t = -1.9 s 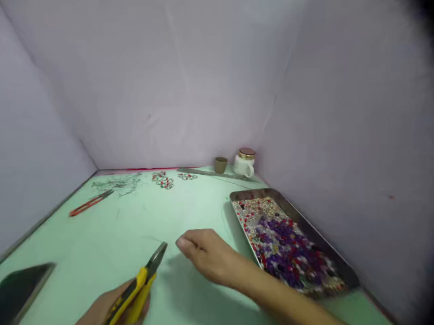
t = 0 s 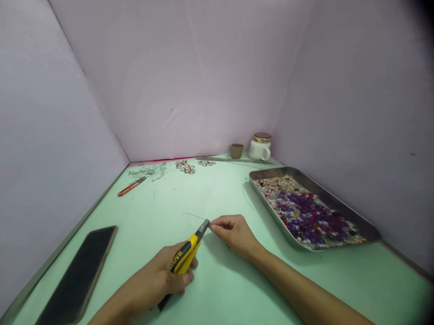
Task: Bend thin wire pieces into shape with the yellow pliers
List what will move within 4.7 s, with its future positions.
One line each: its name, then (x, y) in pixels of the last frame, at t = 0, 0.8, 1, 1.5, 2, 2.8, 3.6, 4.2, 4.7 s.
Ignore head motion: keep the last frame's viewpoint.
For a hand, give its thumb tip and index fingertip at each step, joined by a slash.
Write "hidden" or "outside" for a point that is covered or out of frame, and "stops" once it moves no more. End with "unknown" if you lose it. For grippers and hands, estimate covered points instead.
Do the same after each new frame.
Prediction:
left hand: (189, 280)/(197, 267) (183, 274)/(198, 260) (174, 281)/(191, 239) (189, 288)/(198, 276) (178, 278)/(195, 239) (190, 289)/(200, 272) (190, 283)/(200, 265) (191, 284)/(201, 266) (191, 290)/(201, 273)

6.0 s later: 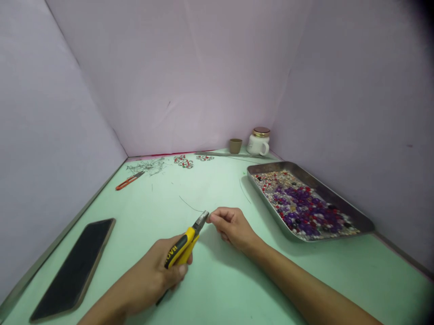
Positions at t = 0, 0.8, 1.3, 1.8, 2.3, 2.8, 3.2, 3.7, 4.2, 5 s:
left hand: (191, 269)/(191, 267) (184, 264)/(198, 248) (179, 261)/(196, 242) (187, 276)/(191, 270) (170, 264)/(187, 225) (188, 275)/(192, 267) (183, 258)/(197, 238) (188, 274)/(194, 263) (187, 258)/(198, 242) (182, 259)/(193, 225)

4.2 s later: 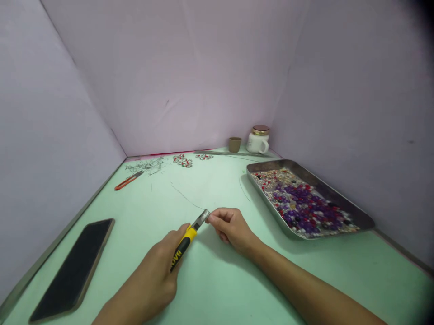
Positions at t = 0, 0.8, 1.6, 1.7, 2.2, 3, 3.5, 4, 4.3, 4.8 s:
thin wire piece: (193, 203) (196, 201) (195, 202) (196, 202) (194, 205) (199, 207) (197, 201) (201, 210) (197, 205) (196, 205)
left hand: (186, 257)/(197, 241) (181, 259)/(193, 224) (184, 255)/(197, 230) (182, 256)/(192, 225) (186, 260)/(200, 234) (187, 273)/(195, 264) (171, 265)/(190, 223) (189, 279)/(196, 267) (182, 260)/(199, 238) (180, 270)/(188, 262)

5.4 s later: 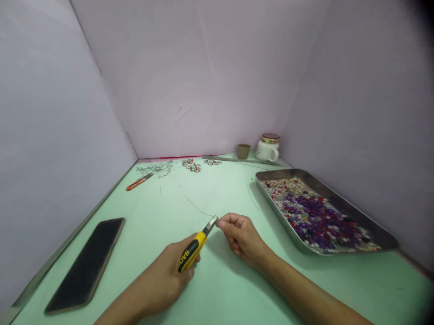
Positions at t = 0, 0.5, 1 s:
left hand: (192, 271)/(202, 263) (189, 269)/(204, 242) (192, 268)/(205, 252)

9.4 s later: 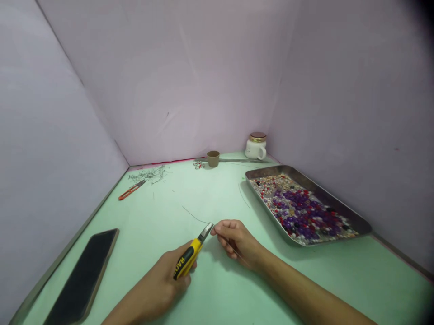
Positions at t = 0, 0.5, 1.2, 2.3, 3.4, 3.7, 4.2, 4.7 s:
left hand: (189, 279)/(198, 271) (190, 287)/(199, 273) (190, 279)/(200, 269) (192, 285)/(197, 274) (196, 284)/(202, 273) (193, 280)/(200, 271) (186, 277)/(200, 248) (196, 279)/(205, 266)

